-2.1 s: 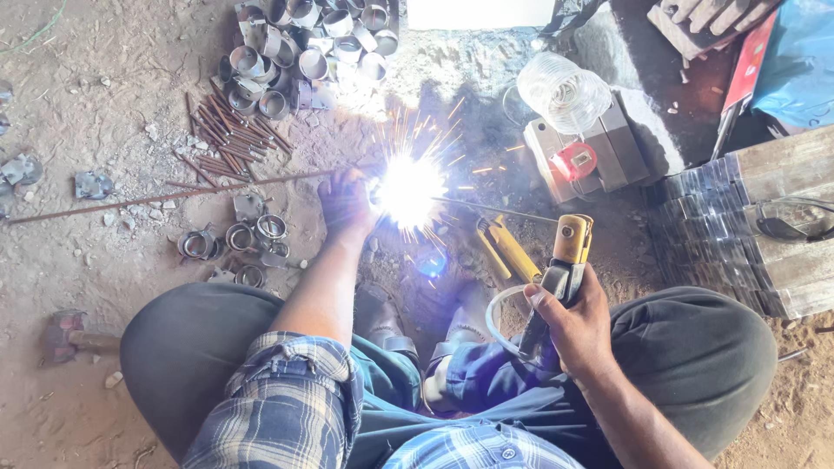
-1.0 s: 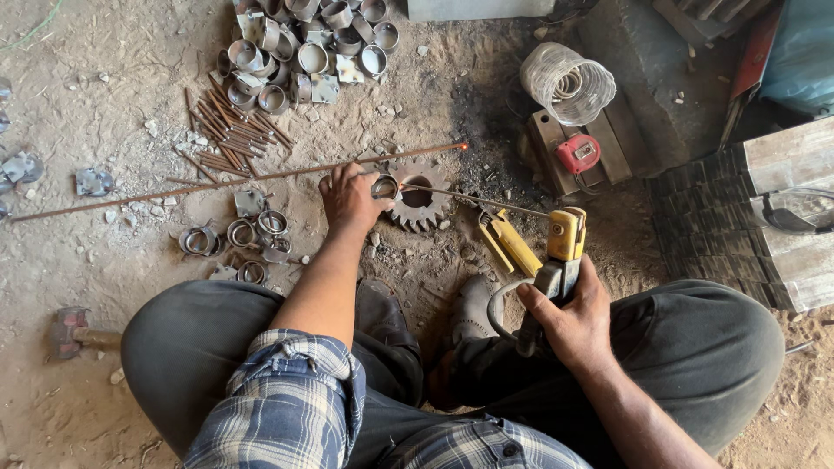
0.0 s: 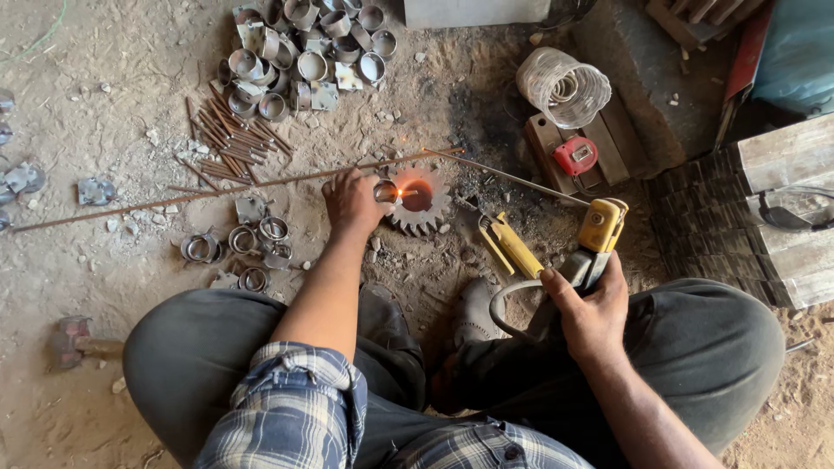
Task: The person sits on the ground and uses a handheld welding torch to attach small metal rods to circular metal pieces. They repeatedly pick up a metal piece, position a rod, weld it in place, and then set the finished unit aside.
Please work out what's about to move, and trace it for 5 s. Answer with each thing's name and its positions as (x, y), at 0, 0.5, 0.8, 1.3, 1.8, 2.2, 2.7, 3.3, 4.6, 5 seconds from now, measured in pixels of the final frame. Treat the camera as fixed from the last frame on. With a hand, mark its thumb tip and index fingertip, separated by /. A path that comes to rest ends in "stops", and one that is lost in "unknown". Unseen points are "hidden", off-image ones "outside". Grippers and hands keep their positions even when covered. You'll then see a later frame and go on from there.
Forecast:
yellow welding electrode holder: (590, 253) (604, 252) (623, 252) (632, 254) (629, 253) (626, 253) (617, 252) (611, 253) (569, 255) (568, 255)
metal ring bracket with pin: (386, 193) (389, 192) (400, 165) (402, 158) (386, 194) (389, 195) (395, 195) (391, 192) (387, 188) (385, 188)
left hand: (392, 211)/(377, 182) (396, 215)/(379, 174) (410, 188)/(393, 142) (417, 181)/(394, 136) (401, 207)/(371, 189) (375, 197)/(369, 196) (367, 204)/(396, 170) (402, 215)/(380, 164) (393, 211)/(382, 175) (392, 210)/(382, 175)
right hand: (546, 273)/(575, 253) (557, 271)/(584, 257) (573, 266)/(600, 252) (582, 265)/(607, 258) (579, 265)/(604, 255) (578, 267)/(601, 253) (569, 267)/(594, 258) (563, 270)/(588, 260) (532, 279)/(555, 263) (531, 280)/(555, 265)

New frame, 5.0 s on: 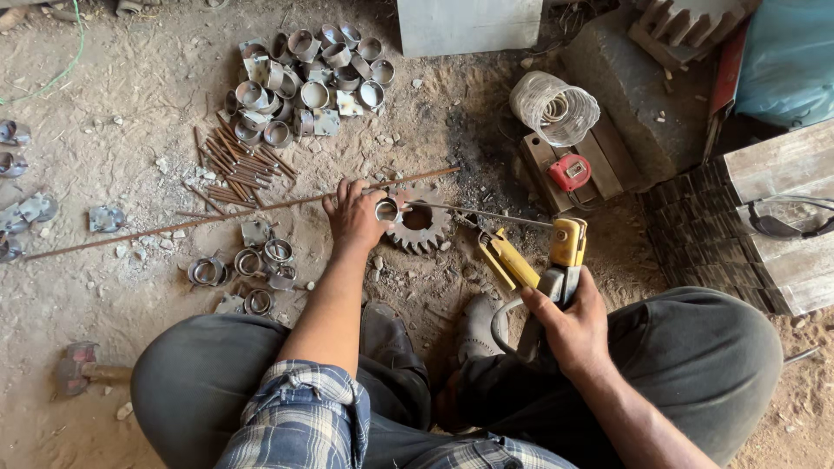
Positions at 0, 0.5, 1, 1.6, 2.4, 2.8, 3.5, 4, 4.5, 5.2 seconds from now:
yellow welding electrode holder: (562, 268) (566, 264) (555, 268) (553, 267) (575, 263) (602, 266) (611, 256) (614, 250) (528, 193) (511, 212)
metal ring bracket with pin: (386, 210) (385, 209) (382, 210) (385, 210) (387, 210) (397, 191) (447, 73) (427, 76) (309, 167) (248, 282)
left hand: (393, 231)/(383, 197) (391, 228)/(379, 196) (390, 208)/(380, 181) (386, 213)/(384, 191) (394, 232)/(380, 193) (408, 213)/(393, 176) (475, 112)/(429, 31) (451, 117)/(406, 43) (322, 217)/(300, 161) (226, 280)/(198, 249)
right hand: (527, 293)/(550, 279) (531, 287)/(552, 276) (520, 292)/(541, 275) (522, 294)/(540, 279) (539, 282)/(561, 271) (558, 279)/(580, 270) (568, 264)/(590, 253) (572, 259)/(590, 253) (509, 179)/(511, 187) (519, 190)/(516, 192)

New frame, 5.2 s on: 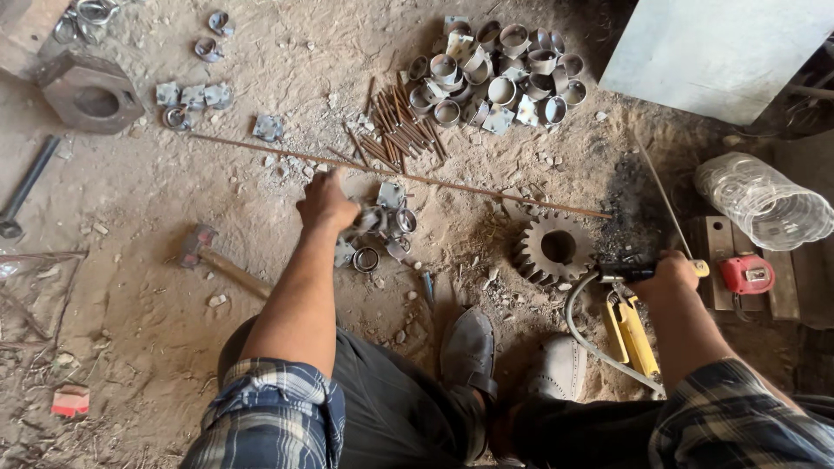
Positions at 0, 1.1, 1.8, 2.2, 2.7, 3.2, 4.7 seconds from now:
yellow welding electrode holder: (652, 270) (624, 264) stops
metal ring bracket with pin: (362, 219) (385, 195) hidden hidden (358, 227) stops
metal ring bracket with square plate: (447, 112) (447, 112) (447, 112) (441, 96) (442, 137) (509, 208) (625, 180)
left hand: (354, 210)/(342, 172) (388, 205)/(386, 192) (435, 133)/(440, 133) (448, 112)/(450, 110) (434, 143)/(432, 139) (493, 204)/(493, 197) (401, 147)/(370, 117)
right hand: (666, 251)/(660, 251) (658, 197)/(663, 160) (634, 203)/(638, 165) (621, 204)/(628, 167) (641, 213)/(649, 173) (638, 230)/(646, 189) (604, 210)/(643, 163)

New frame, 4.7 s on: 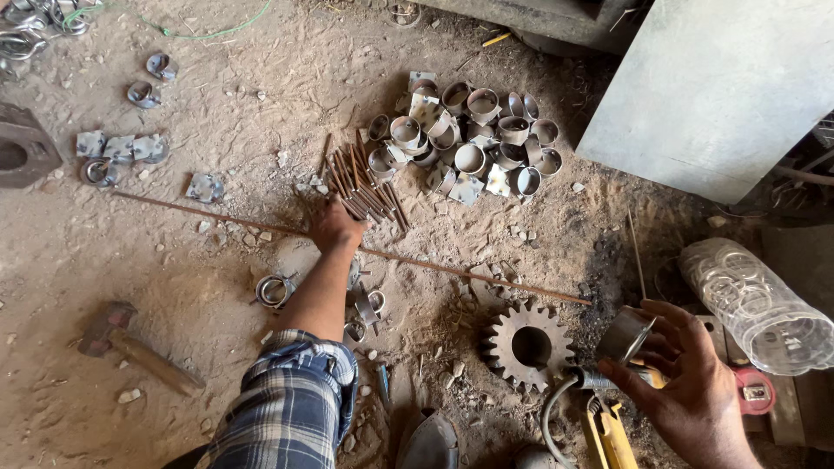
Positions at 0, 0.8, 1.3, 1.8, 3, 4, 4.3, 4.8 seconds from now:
metal ring bracket with square plate: (628, 336) (674, 433) (698, 415) (653, 366) outside (699, 448) (689, 439) (680, 446)
short rusty metal rod: hidden hidden hidden hidden (445, 210) outside outside outside
left hand: (368, 225)/(331, 191) (353, 189)/(354, 173) (342, 203)/(340, 205) (360, 199)/(343, 208) (412, 256)/(432, 259) outside outside outside
right hand: (603, 362)/(647, 303) (639, 457)/(701, 374) (661, 441)/(731, 355) (632, 401)/(677, 328) outside/(731, 378) outside/(706, 389) outside/(702, 389) (625, 466)/(709, 403)

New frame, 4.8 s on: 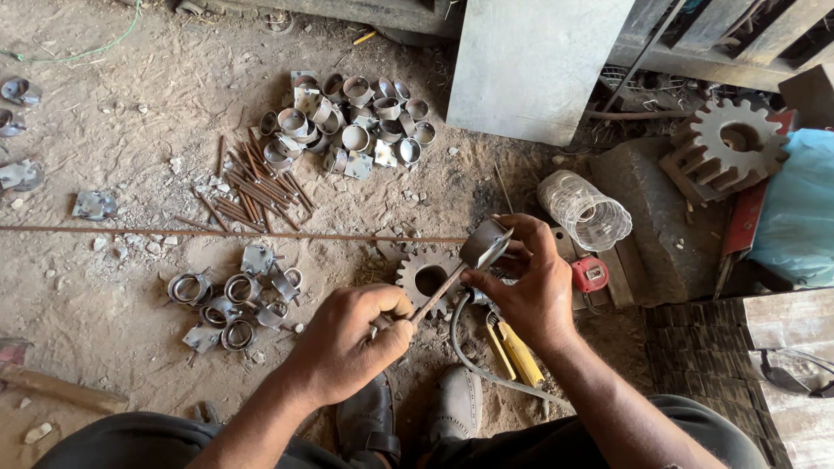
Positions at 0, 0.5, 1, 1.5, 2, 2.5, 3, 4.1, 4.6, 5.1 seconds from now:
metal ring bracket with square plate: (486, 245) (487, 247) (485, 249) (484, 248) (452, 271) (426, 283) (401, 269) (435, 288) (449, 281) (446, 282)
short rusty metal rod: (438, 293) (435, 296) (436, 295) (434, 295) (422, 308) (395, 340) hidden (431, 293) (442, 286) hidden
thin shiny metal ring: hidden hidden hidden hidden hidden hidden hidden hidden (503, 274) (451, 280)
left hand: (413, 327)/(406, 333) (407, 335)/(403, 331) (405, 339)/(399, 336) (405, 336)/(400, 338) (414, 334)/(407, 334) (400, 290)/(420, 279) (398, 277)/(403, 270) (430, 303)/(425, 272) (443, 299)/(430, 262) (446, 300)/(432, 271)
right hand: (464, 278)/(502, 220) (464, 280)/(508, 224) (461, 281)/(508, 225) (464, 280)/(503, 228) (440, 306)/(473, 243) (428, 327)/(443, 242) (586, 234)/(577, 223) (572, 244)/(572, 236) (533, 281)/(515, 272) (482, 296)/(477, 279)

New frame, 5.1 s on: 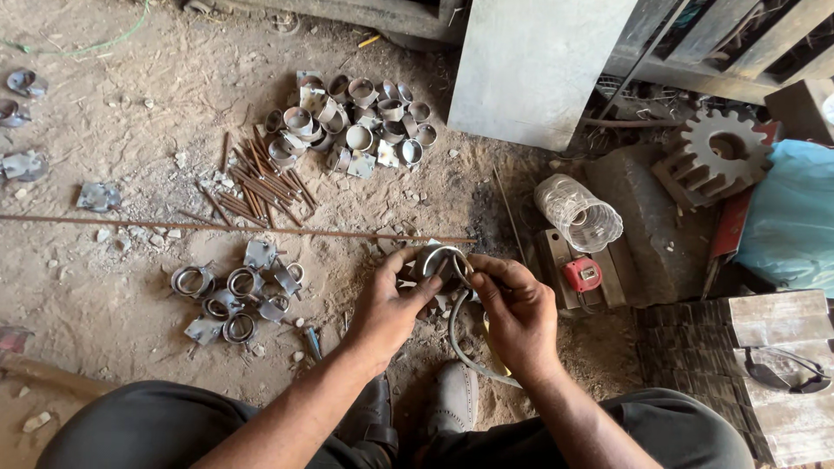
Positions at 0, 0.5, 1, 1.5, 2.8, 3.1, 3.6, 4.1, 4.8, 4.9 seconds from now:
metal ring bracket with square plate: (440, 266) (450, 269) (453, 268) (487, 252) (480, 255) stops
thin shiny metal ring: (446, 262) (453, 265) (450, 275) (484, 249) (471, 258) (468, 259) stops
left hand: (440, 283)/(426, 255) (443, 285)/(433, 258) (441, 276)/(447, 251) (443, 291)/(443, 293) (441, 286)/(447, 296) (439, 286)/(445, 295) (440, 288)/(446, 296) (441, 288)/(446, 295) (443, 292)/(441, 285) (444, 292)/(441, 284)
right hand: (475, 279)/(471, 262) (457, 286)/(453, 268) (478, 274)/(475, 236) (506, 261)/(486, 243) (501, 261)/(488, 239) (498, 265)/(490, 238) (499, 266)/(491, 240) (495, 267)/(489, 244) (488, 275)/(493, 242) (490, 274)/(493, 242)

